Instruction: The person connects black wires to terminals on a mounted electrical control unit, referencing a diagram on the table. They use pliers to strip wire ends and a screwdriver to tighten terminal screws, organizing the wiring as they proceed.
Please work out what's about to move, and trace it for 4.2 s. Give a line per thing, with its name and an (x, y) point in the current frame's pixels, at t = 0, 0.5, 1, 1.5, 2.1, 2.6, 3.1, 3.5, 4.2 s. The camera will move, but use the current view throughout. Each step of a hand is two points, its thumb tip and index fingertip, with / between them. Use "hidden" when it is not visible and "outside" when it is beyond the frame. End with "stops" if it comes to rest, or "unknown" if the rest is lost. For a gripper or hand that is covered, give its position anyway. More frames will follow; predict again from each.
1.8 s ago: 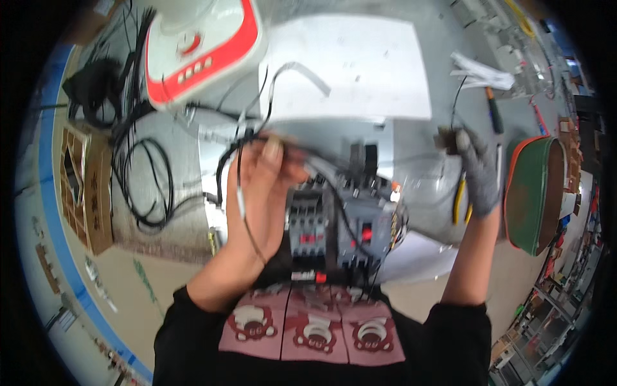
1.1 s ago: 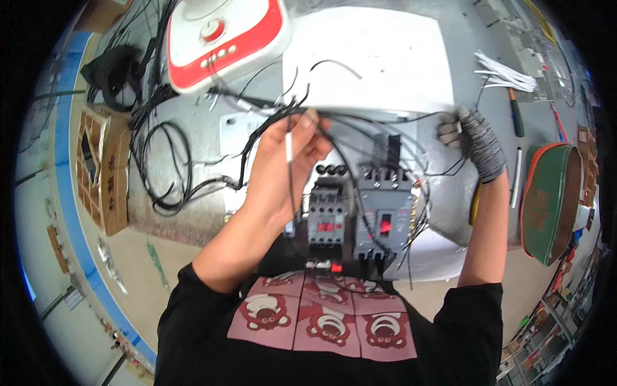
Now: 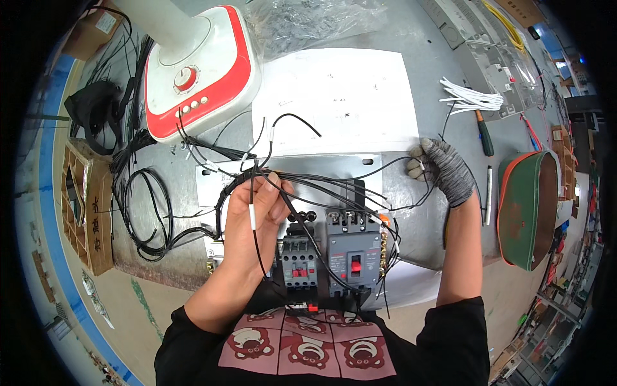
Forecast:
black wire harness with white labels: (253, 172) (260, 169) (271, 171) (275, 172) (282, 175) (277, 176) (278, 178) (280, 176) (280, 182)
left hand: (272, 177)/(276, 185) (278, 173)/(282, 186) (290, 174)/(297, 183) (293, 172)/(301, 187) (301, 175)/(308, 192) (300, 176)/(306, 193) (301, 178)/(308, 196) (305, 182)/(311, 192) (302, 183)/(308, 196)

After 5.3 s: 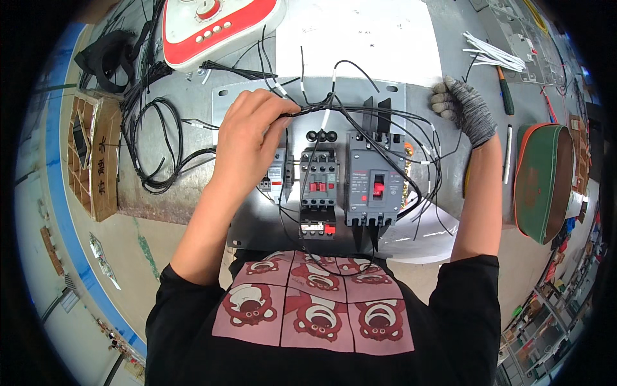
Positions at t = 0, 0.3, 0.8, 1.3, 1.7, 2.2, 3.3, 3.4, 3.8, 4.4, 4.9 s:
left hand: (284, 121)/(292, 110) (288, 132)/(296, 117) (321, 199)/(333, 163) (322, 199)/(329, 159) (317, 202)/(321, 157) (312, 202)/(322, 158) (318, 206)/(327, 159) (318, 205)/(327, 159) (319, 203)/(325, 159) (320, 207)/(326, 160) (321, 201)/(328, 155)

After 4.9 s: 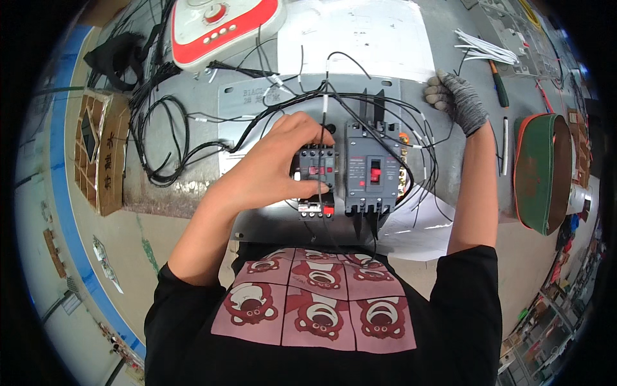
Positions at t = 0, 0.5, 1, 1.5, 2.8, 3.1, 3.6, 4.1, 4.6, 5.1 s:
left hand: (319, 188)/(326, 144) (309, 224)/(305, 195) (311, 222)/(306, 198) (312, 219)/(307, 195) (308, 229)/(301, 209) stops
right hand: (439, 72)/(430, 81) (439, 69)/(429, 78) (440, 68)/(429, 76) (439, 70)/(429, 77) (438, 77)/(428, 87) (438, 78)/(428, 88) (392, 70)/(381, 61) (383, 77)/(372, 62) (386, 77)/(372, 63) (389, 79)/(374, 66)

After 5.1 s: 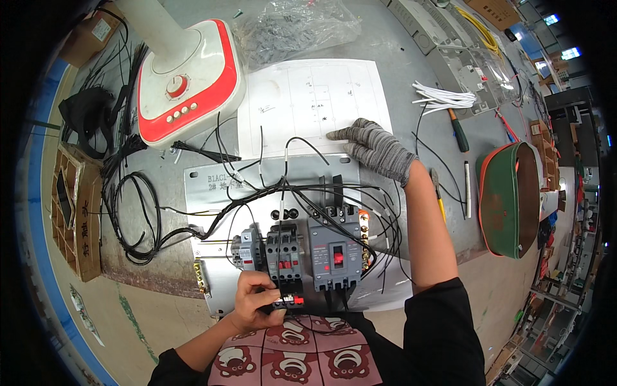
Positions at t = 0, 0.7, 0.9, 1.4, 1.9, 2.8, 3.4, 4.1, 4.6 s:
right hand: (349, 150)/(333, 137) (346, 144)/(331, 133) (346, 143)/(330, 131) (348, 144)/(330, 132) (353, 148)/(332, 140) (386, 134)/(376, 131) (382, 138)/(368, 129) stops

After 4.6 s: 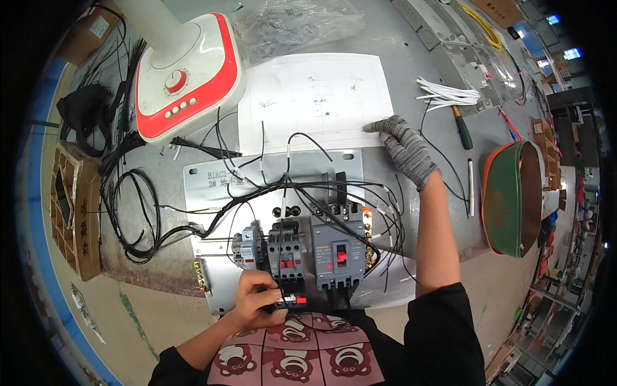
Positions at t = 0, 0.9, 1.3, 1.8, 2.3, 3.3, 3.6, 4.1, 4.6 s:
right hand: (385, 135)/(369, 129) (355, 141)/(333, 132) (351, 135)/(330, 121) (353, 137)/(329, 122) (349, 130)/(330, 115) (349, 134)/(329, 120) (351, 134)/(330, 122) (360, 140)/(329, 130) (361, 140)/(332, 130)

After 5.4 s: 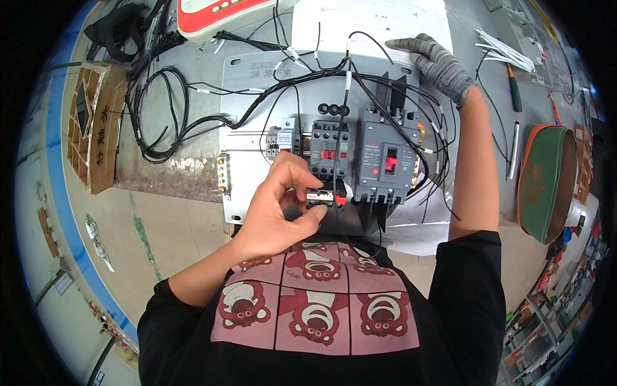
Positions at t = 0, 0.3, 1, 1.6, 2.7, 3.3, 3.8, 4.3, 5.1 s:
left hand: (320, 212)/(318, 188) (318, 215)/(320, 185) (313, 212)/(311, 192) (311, 210)/(309, 192) (315, 215)/(311, 195) (314, 216)/(311, 197) (312, 217)/(308, 199) stops
right hand: (413, 57)/(390, 42) (417, 58)/(393, 45) (417, 66)/(389, 51) (432, 49)/(424, 35) (427, 30)/(419, 8) (426, 27)/(419, 7) (433, 28)/(427, 9) (435, 31)/(426, 17) (442, 31)/(434, 17)

